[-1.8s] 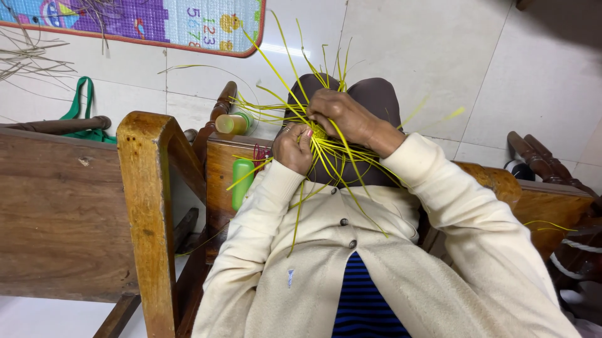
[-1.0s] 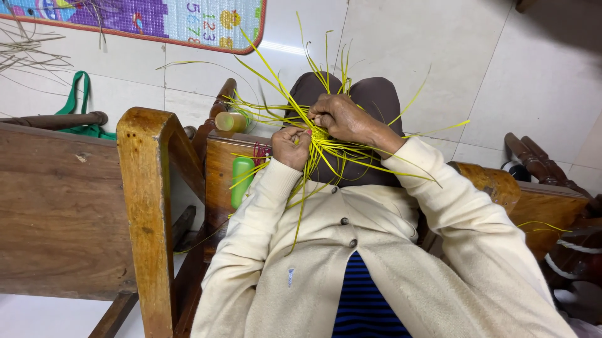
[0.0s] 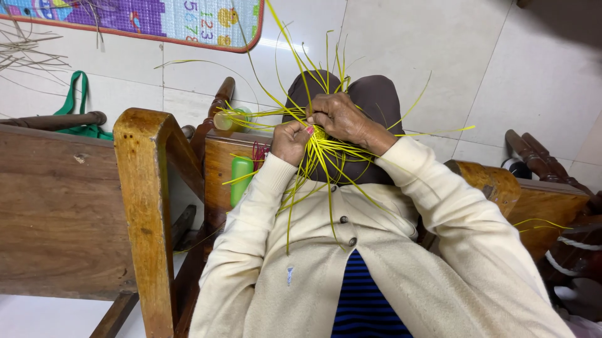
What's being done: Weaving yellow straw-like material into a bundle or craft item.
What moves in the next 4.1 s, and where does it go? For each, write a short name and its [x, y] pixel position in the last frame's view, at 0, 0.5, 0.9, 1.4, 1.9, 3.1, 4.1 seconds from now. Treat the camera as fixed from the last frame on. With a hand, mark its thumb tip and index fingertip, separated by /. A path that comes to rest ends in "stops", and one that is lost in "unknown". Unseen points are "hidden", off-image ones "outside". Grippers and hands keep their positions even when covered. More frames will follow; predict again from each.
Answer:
left hand: [309, 130]/[312, 133] [310, 131]/[313, 135] [308, 133]/[315, 134] [311, 123]/[315, 125] [303, 133]/[307, 130] [318, 127]/[317, 122] [313, 117]/[308, 124]
right hand: [308, 116]/[314, 121] [318, 129]/[321, 125] [317, 147]/[328, 141] [321, 142]/[328, 137] [313, 128]/[311, 125] [322, 140]/[329, 142] [284, 173]/[279, 177]

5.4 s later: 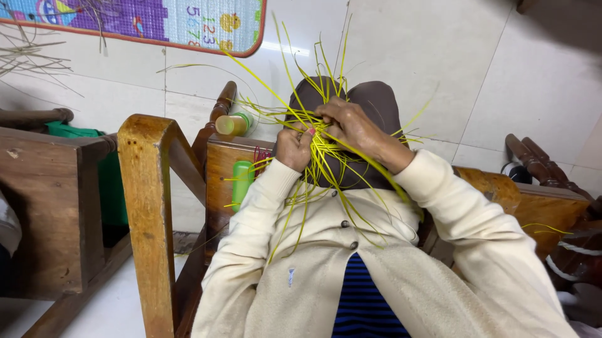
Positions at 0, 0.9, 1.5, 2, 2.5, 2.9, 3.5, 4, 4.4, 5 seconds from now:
left hand: [309, 131]/[314, 133] [313, 136]/[309, 137] [308, 135]/[312, 135] [300, 141]/[303, 138] [298, 143]/[305, 143] [299, 141]/[306, 141] [306, 141]/[310, 137] [305, 136]/[307, 131] [306, 138]/[308, 135] [315, 140]/[314, 142]
right hand: [323, 130]/[316, 116] [304, 122]/[308, 126] [321, 144]/[328, 147] [319, 146]/[324, 141] [322, 141]/[320, 133] [309, 140]/[304, 135] [317, 150]/[315, 153] [312, 127]/[315, 128] [315, 141]/[313, 143] [308, 134]/[307, 131]

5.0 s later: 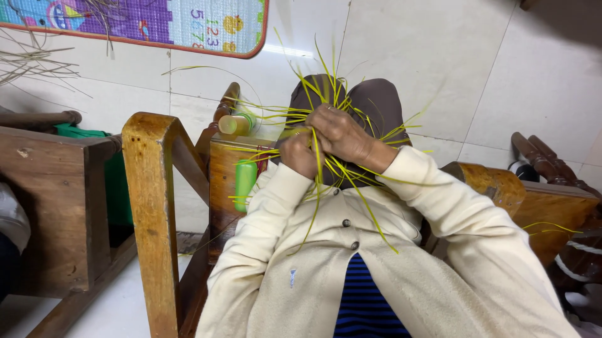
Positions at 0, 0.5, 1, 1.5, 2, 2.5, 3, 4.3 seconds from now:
left hand: [316, 135]/[315, 138] [303, 141]/[306, 137] [306, 136]/[309, 130] [306, 138]/[311, 129] [307, 137]/[310, 130] [307, 136]/[310, 132] [306, 136]/[308, 133] [301, 126]/[304, 131]
right hand: [309, 128]/[308, 125] [321, 137]/[319, 128] [309, 128]/[303, 128] [303, 128]/[302, 129] [303, 124]/[303, 126] [299, 124]/[302, 128] [316, 133]/[313, 135] [312, 156]/[325, 144]

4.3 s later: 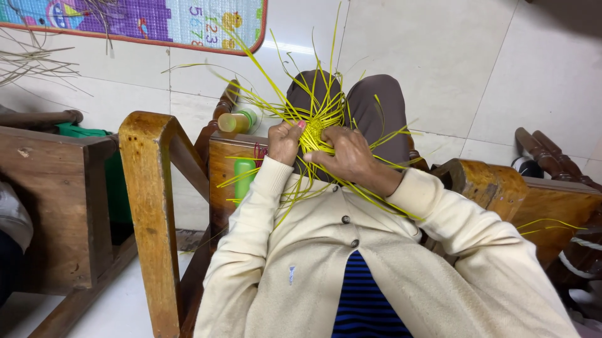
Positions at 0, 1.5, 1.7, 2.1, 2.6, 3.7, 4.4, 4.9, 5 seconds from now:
yellow straw weaving bundle: [314, 134] [323, 131] [327, 128] [327, 129] [329, 127] [324, 133] [319, 125] [313, 125] [313, 126]
left hand: [300, 124]/[303, 128] [313, 129]/[312, 133] [302, 139]/[301, 142] [247, 174]/[244, 171] [312, 119]/[315, 115] [318, 128]/[319, 127] [314, 117]/[311, 112] [301, 112]/[304, 107] [304, 110]/[306, 108]
right hand: [310, 154]/[324, 142] [317, 127]/[310, 122] [317, 127]/[312, 123] [318, 129]/[311, 124] [340, 125]/[340, 127] [317, 112]/[317, 118] [315, 93]/[313, 92] [315, 125]/[318, 110] [316, 126]/[318, 111]

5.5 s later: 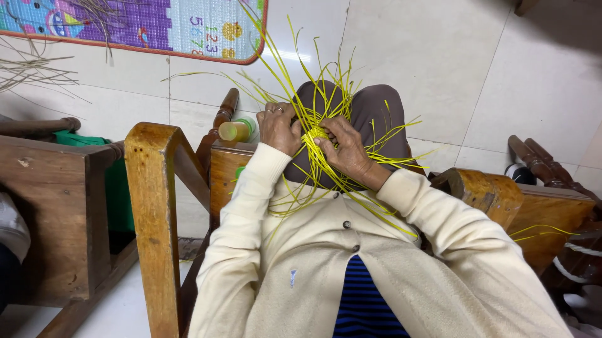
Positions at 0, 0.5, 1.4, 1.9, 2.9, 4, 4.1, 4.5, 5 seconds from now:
left hand: [299, 122]/[296, 115] [305, 125]/[305, 121] [309, 124]/[306, 124] [169, 69]/[165, 66] [313, 125]/[310, 129] [296, 107]/[298, 106] [304, 114]/[307, 112] [307, 120]/[311, 119] [313, 125]/[318, 118]
right hand: [315, 138]/[319, 125] [316, 139]/[322, 127] [325, 126]/[327, 126] [319, 126]/[329, 131] [325, 128]/[328, 128] stops

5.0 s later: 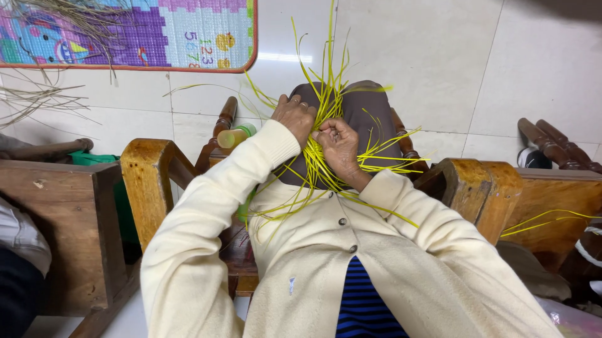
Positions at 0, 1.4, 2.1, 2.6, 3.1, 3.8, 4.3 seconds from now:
left hand: [304, 129]/[308, 121] [239, 100]/[233, 72] [300, 121]/[297, 128] [302, 117]/[306, 109] [300, 121]/[300, 124] [311, 127]/[304, 122] [159, 44]/[159, 35]

